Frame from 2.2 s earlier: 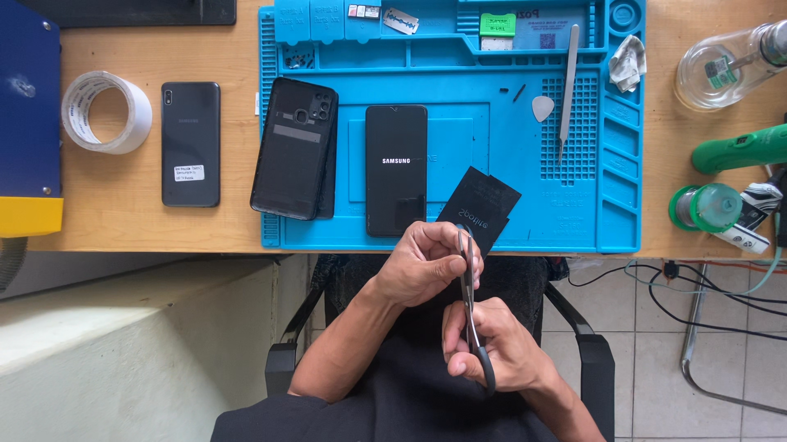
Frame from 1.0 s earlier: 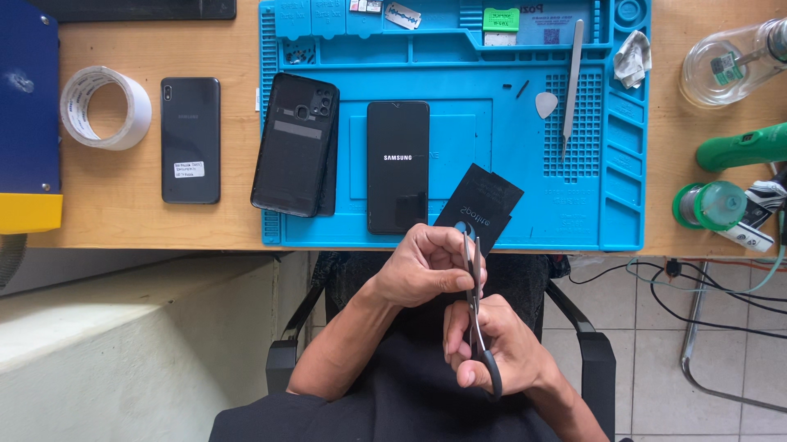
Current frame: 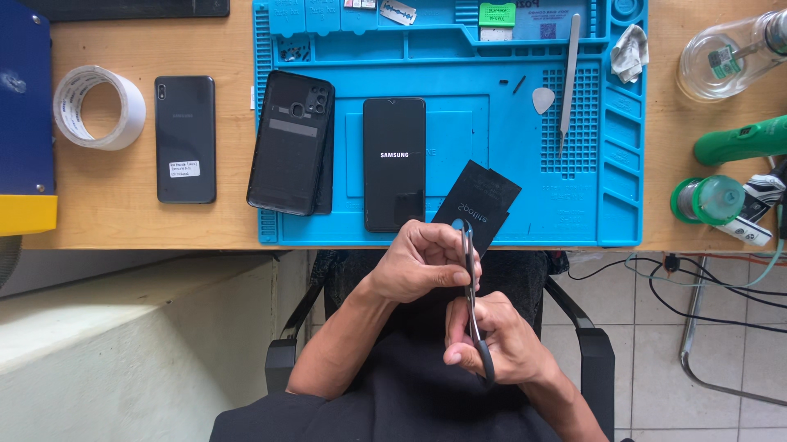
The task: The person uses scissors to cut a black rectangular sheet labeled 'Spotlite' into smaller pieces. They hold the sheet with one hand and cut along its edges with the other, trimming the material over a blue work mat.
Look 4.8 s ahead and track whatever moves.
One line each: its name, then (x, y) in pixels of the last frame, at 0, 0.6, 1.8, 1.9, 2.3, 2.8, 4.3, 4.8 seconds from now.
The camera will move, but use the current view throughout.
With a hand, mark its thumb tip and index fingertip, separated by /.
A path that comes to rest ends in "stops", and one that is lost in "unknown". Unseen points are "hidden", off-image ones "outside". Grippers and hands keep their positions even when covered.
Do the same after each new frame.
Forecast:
black-handled scissors: (472, 304) (476, 294) (493, 258) (498, 255) (549, 238) (528, 266) (548, 235) (538, 242)
thin black strip of sheet: (467, 263) (470, 241) (488, 204) (490, 196) (498, 181) (507, 208) (488, 235) (483, 241)
left hand: (466, 281)/(473, 260) (465, 252)/(479, 241) (487, 200)/(490, 191) (482, 189)/(488, 187) (499, 181)/(499, 179) (502, 225)/(506, 209) (481, 236)/(494, 226) (478, 244)/(477, 231)
right hand: (443, 355)/(456, 352) (448, 336)/(457, 331) (463, 293)/(466, 301) (471, 287)/(473, 296) (536, 258)/(520, 270) (509, 304)/(494, 298) (490, 244)/(507, 241) (496, 262)/(496, 250)

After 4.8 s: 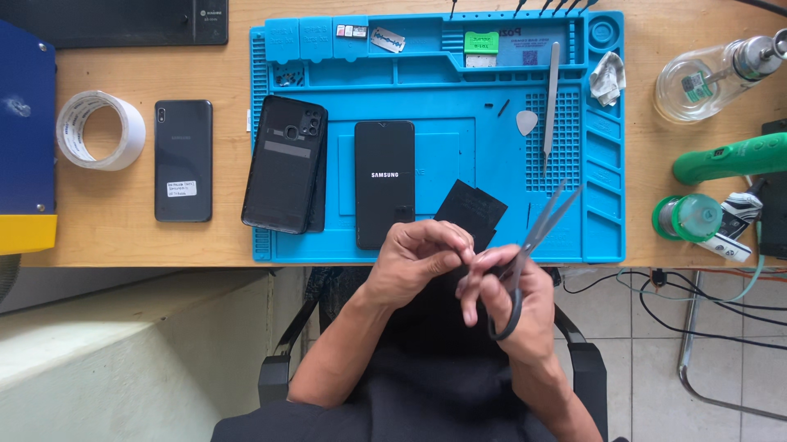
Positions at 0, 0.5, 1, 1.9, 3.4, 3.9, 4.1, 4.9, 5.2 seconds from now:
black-handled scissors: (523, 259) (468, 319) stops
thin black strip of sheet: (470, 258) (436, 237) (445, 247) (457, 252) stops
left hand: (465, 261)/(464, 248) (430, 238)/(439, 228) (438, 250)/(448, 240) (452, 262)/(465, 234) (450, 258)/(461, 253) stops
right hand: (482, 279)/(483, 267) (460, 384)/(447, 367) (449, 378)/(444, 363) (446, 364)/(445, 350) (444, 360)/(443, 348) (449, 364)/(442, 350) (449, 367)/(441, 350) (446, 359)/(443, 349) (441, 357)/(443, 350)

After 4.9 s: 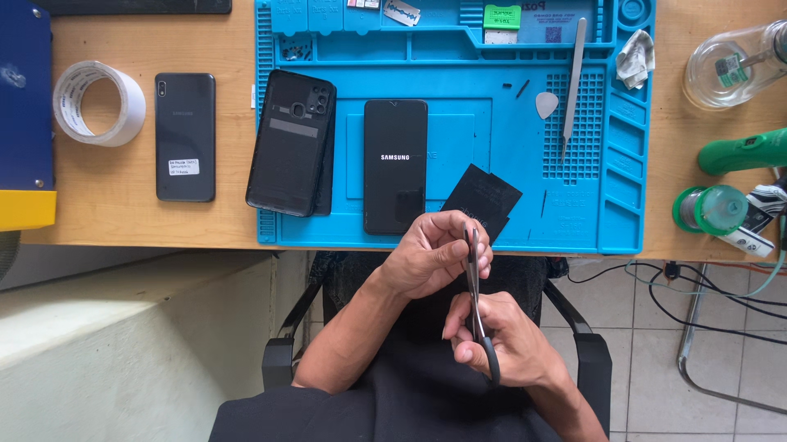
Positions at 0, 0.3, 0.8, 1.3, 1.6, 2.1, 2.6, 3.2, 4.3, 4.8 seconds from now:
black-handled scissors: (475, 307) (475, 306) (477, 307) (474, 308) (475, 309) (475, 307) (505, 312) (614, 267) (609, 270) (511, 354)
thin black strip of sheet: (470, 241) (469, 241) (472, 246) (469, 240) (470, 241) (471, 239) (461, 237) (510, 291) (511, 304) (469, 293)
left hand: (463, 247)/(475, 242) (465, 248)/(478, 241) (465, 254)/(477, 230) (463, 243)/(472, 232) (464, 247)/(475, 233) (464, 245)/(475, 227) (445, 231)/(450, 216) (498, 306)/(497, 288) (494, 313)/(496, 300) (454, 290)/(456, 282)
right hand: (456, 350)/(451, 339) (451, 348)/(451, 339) (454, 350)/(454, 342) (450, 349)/(453, 342) (449, 349)/(454, 342) (453, 351)/(452, 341) (487, 378)/(467, 347) (530, 284)/(554, 287) (536, 301)/(554, 302) (531, 428)/(500, 397)

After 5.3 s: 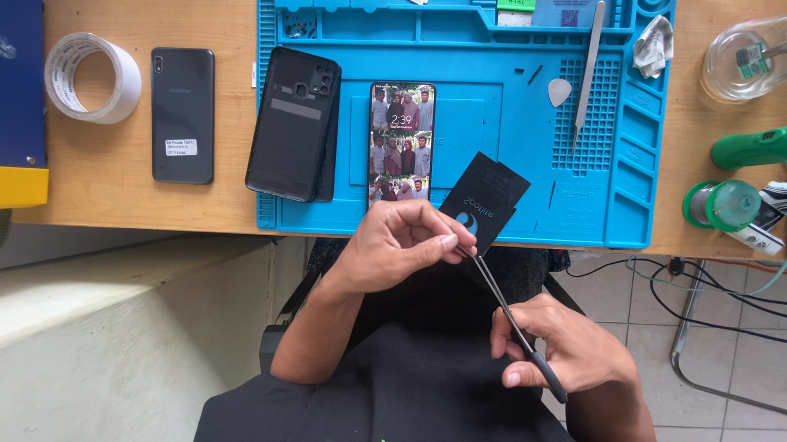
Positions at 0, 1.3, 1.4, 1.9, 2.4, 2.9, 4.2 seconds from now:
black-handled scissors: (510, 319) (501, 312) (501, 312) (499, 311) (496, 310) (492, 314) (491, 306)
thin black strip of sheet: (465, 250) (472, 249) (471, 250) (475, 253) (476, 256) (473, 257) (462, 227)
left hand: (453, 242)/(453, 245) (470, 256)/(469, 228) (471, 255)/(468, 232) (473, 263)/(469, 234) (473, 271)/(466, 235) (471, 276)/(463, 237) (449, 223)/(455, 217)
right hand: (504, 382)/(502, 357) (489, 367)/(500, 360) (493, 368)/(498, 360) (494, 370)/(487, 352) (490, 366)/(485, 350) (483, 371)/(484, 358) (485, 362)/(480, 346)

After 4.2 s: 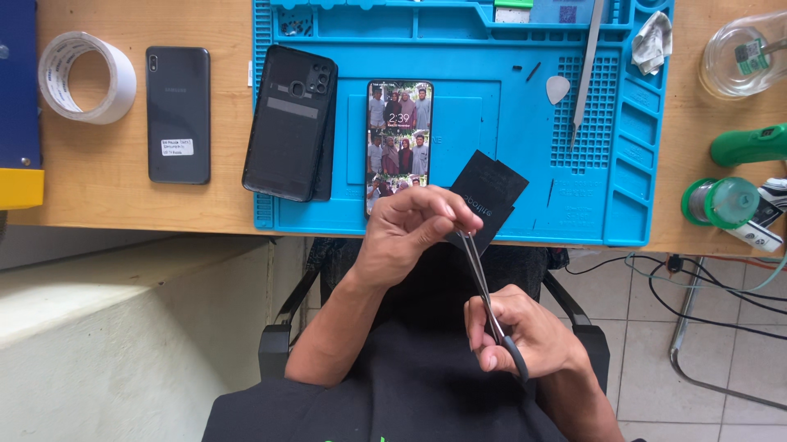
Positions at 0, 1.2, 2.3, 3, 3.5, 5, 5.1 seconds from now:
black-handled scissors: (488, 307) (569, 264) (484, 298) stops
thin black strip of sheet: (459, 228) (491, 261) (472, 229) (479, 237) (481, 240) (480, 248) (480, 248)
left hand: (446, 224)/(452, 218) (484, 258)/(475, 242) (470, 238)/(469, 228) (478, 252)/(482, 220) (478, 254)/(477, 225) (478, 262)/(483, 232) (480, 263)/(483, 232)
right hand: (483, 363)/(478, 347) (494, 271)/(515, 277) (457, 335)/(461, 320) (458, 329)/(461, 316) (463, 334)/(460, 320) (472, 349)/(467, 343) (471, 348)/(468, 345)

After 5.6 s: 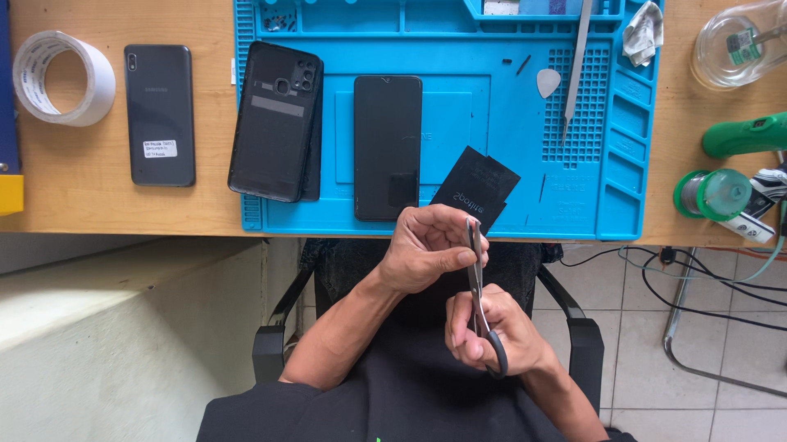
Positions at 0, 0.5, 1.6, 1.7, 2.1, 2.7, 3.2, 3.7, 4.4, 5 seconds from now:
black-handled scissors: (478, 300) (474, 306) (468, 307) (467, 307) (467, 306) (466, 304) (464, 304) (462, 304) (465, 317) (481, 306)
thin black strip of sheet: (471, 244) (471, 253) (462, 252) (462, 252) (458, 248) (459, 241) (453, 232) (451, 235) (444, 258) (474, 249)
left hand: (469, 259)/(474, 227) (469, 273)/(475, 243) (457, 267)/(463, 238) (459, 266)/(464, 240) (454, 262)/(460, 235) (453, 262)/(461, 209) (452, 258)/(447, 207) (451, 265)/(449, 209) (440, 266)/(442, 214) (470, 268)/(469, 233)
right hand: (466, 346)/(459, 345) (453, 357)/(447, 342) (450, 358)/(447, 344) (451, 356)/(447, 343) (451, 356)/(445, 343) (449, 355)/(445, 346) (456, 352)/(445, 345) (448, 357)/(442, 349) (456, 374)/(455, 355) (456, 350)/(460, 337)

